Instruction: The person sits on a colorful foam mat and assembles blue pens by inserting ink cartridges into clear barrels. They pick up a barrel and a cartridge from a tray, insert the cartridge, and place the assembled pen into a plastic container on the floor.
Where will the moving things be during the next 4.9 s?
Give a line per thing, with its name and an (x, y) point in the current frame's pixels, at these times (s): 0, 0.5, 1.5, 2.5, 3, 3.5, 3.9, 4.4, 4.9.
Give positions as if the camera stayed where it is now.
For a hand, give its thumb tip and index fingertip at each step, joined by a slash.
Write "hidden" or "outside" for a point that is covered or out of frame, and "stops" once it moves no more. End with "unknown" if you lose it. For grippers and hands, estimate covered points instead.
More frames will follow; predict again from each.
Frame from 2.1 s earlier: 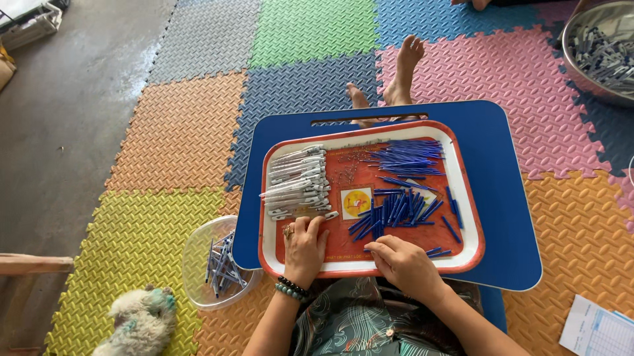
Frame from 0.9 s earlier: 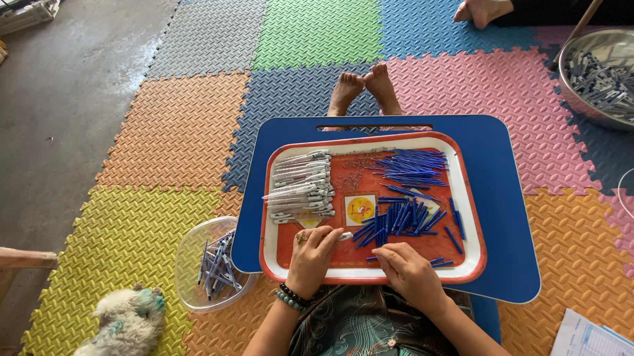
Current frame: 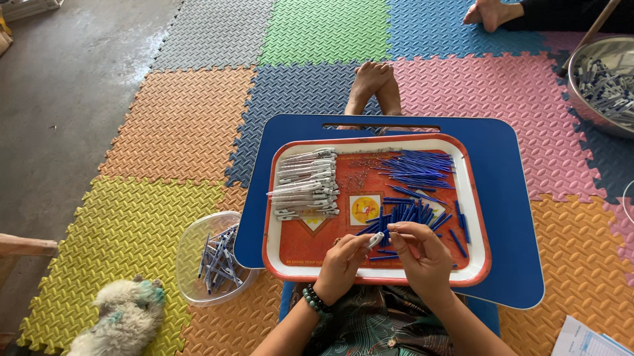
clear pen barrel with white clip: (371, 244) (371, 243) (367, 236) (365, 234) (370, 237) (371, 237) (362, 230) stops
thin blue ink cartridge: hidden hidden (408, 190) (417, 211) (403, 209) (388, 218) hidden hidden hidden
short blue pen plunger: hidden hidden hidden hidden hidden hidden hidden (415, 189) (380, 217)
left hand: (364, 248)/(373, 236) (364, 248)/(373, 236) (361, 243)/(368, 231) (359, 240)/(367, 228) (361, 243)/(372, 233) (361, 244)/(372, 232) (356, 239)/(364, 226) stops
right hand: (394, 240)/(396, 228) (388, 238)/(389, 227) (419, 205)/(417, 201) (447, 195)/(457, 194) (430, 192)/(438, 193) (391, 207)/(390, 194) (430, 195)/(431, 192) (422, 194)/(424, 194) (395, 221)/(388, 216)

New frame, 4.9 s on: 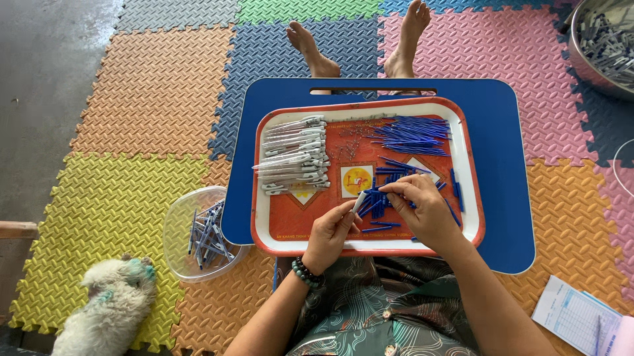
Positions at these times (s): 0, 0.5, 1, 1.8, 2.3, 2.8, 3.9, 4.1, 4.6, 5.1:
clear pen barrel with white clip: hidden hidden hidden hidden hidden hidden hidden hidden (292, 190) (298, 208)
left hand: (352, 215)/(359, 200) (353, 218)/(363, 206) (351, 216)/(360, 204) (352, 216)/(361, 206) (351, 216)/(360, 207) (350, 213)/(360, 205) (247, 196)/(249, 187) (281, 193)/(282, 187) (285, 204)/(285, 197) (293, 214)/(287, 207)
right hand: (390, 195)/(383, 190) (382, 177)/(383, 169) (380, 177)/(379, 176) (369, 188)/(369, 191) (371, 189)/(373, 197) (368, 174)/(362, 175) (406, 205)/(403, 199) (402, 218)/(400, 211) stops

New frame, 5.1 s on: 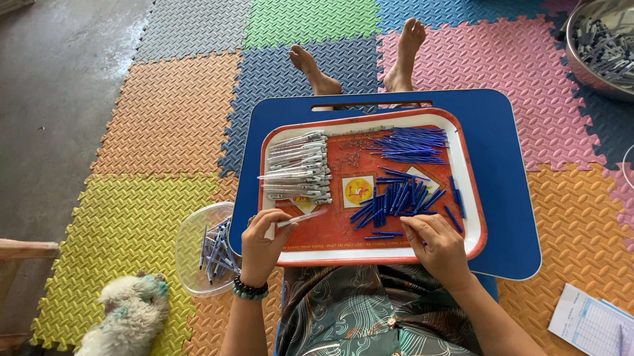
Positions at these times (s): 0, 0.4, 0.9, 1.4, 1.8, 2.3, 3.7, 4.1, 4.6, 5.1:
clear pen barrel with white clip: (300, 219) (318, 221) (345, 227) (362, 219) (355, 216) (355, 222) (360, 222) (358, 217) (358, 216) (370, 226)
thin blue ink cartridge: hidden hidden hidden hidden hidden hidden (396, 175) (406, 171) (394, 205) (401, 198)
left hand: (295, 225)/(289, 219) (324, 222)/(309, 204) (357, 233)/(356, 223) (362, 236)/(364, 226) (358, 233)/(362, 226) (354, 233)/(356, 222) (357, 236)/(362, 221) (355, 234)/(357, 217) (354, 232)/(355, 214) (361, 238)/(367, 223)
right hand: (405, 225)/(401, 220) (404, 227)/(400, 221) (385, 239)/(383, 237) (386, 243)/(383, 233) (386, 243)/(383, 233) (396, 233)/(389, 231) (412, 185)/(411, 183) (425, 180)/(426, 178) (423, 210)/(420, 208) (417, 179)/(428, 174)

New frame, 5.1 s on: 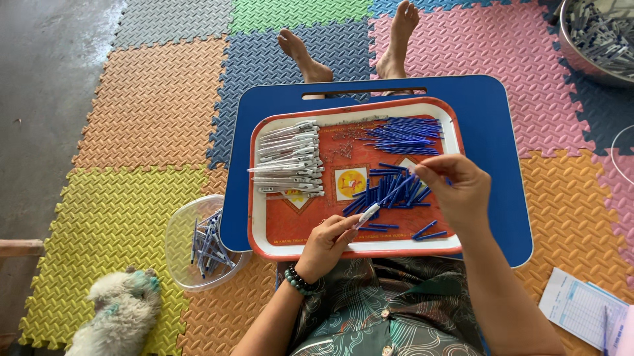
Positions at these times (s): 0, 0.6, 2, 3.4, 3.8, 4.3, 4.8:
clear pen barrel with white clip: (365, 218) (339, 205) (361, 216) (360, 214) (360, 213) (232, 197) hidden
short blue pen plunger: (383, 226) (383, 226) (382, 196) (375, 199) (376, 200) (235, 173) hidden
left hand: (356, 230)/(362, 215) (339, 218)/(342, 207) (351, 229)/(355, 218) (350, 227)/(353, 217) (350, 226)/(352, 217) (234, 213)/(232, 204) (240, 206)/(239, 197)
right hand: (413, 170)/(424, 165) (390, 228)/(394, 224) (388, 192)/(387, 186) (378, 200)/(378, 190) (499, 261)/(525, 254) (465, 266)/(476, 264) (513, 304)/(523, 304)

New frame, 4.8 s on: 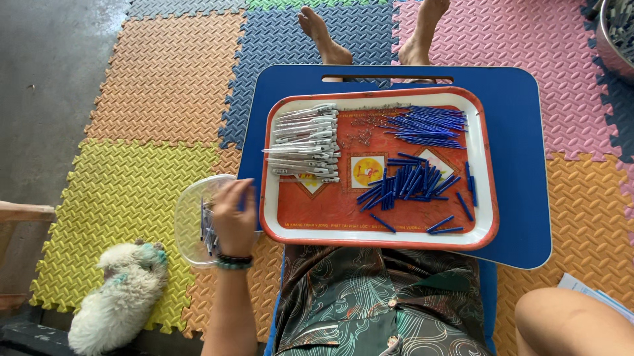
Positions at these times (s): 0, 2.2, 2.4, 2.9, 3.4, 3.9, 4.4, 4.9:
clear pen barrel with white clip: hidden (324, 188) (330, 186) (371, 194) (369, 205) (368, 205) (362, 199) (361, 199)
left hand: (252, 192)/(252, 183) (312, 195)/(315, 193) (320, 195)/(324, 193) (364, 213)/(362, 202) (366, 217)/(367, 206) (362, 217)/(364, 207) (357, 213)/(359, 201) (357, 214)/(359, 202)
right hand: (525, 311)/(536, 312) (604, 355)/outside (557, 319)/(564, 327) (366, 205)/(367, 198) (389, 191)/(391, 184) (385, 198)/(382, 192) (453, 154)/(456, 152) (453, 155)/(456, 155)

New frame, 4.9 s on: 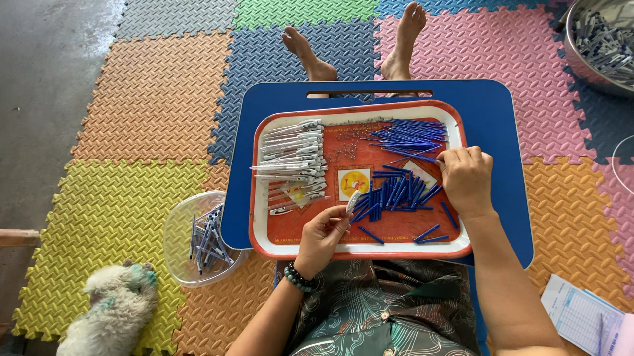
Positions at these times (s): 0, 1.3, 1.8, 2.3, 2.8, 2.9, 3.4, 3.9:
clear pen barrel with white clip: (351, 206) (358, 212) (349, 206) (356, 209) (358, 211) (359, 211) stops
thin blue ink cartridge: (412, 156) (389, 185) hidden hidden hidden hidden hidden hidden
short blue pen plunger: (371, 235) (371, 235) (367, 232) (381, 199) (377, 199) stops
right hand: (438, 159)/(441, 160) (407, 168)/(413, 155) (372, 228)/(373, 221) (383, 210)/(379, 203) (386, 203)/(378, 199) (383, 205)/(377, 201) (383, 198)/(385, 188) (380, 189)/(381, 182)

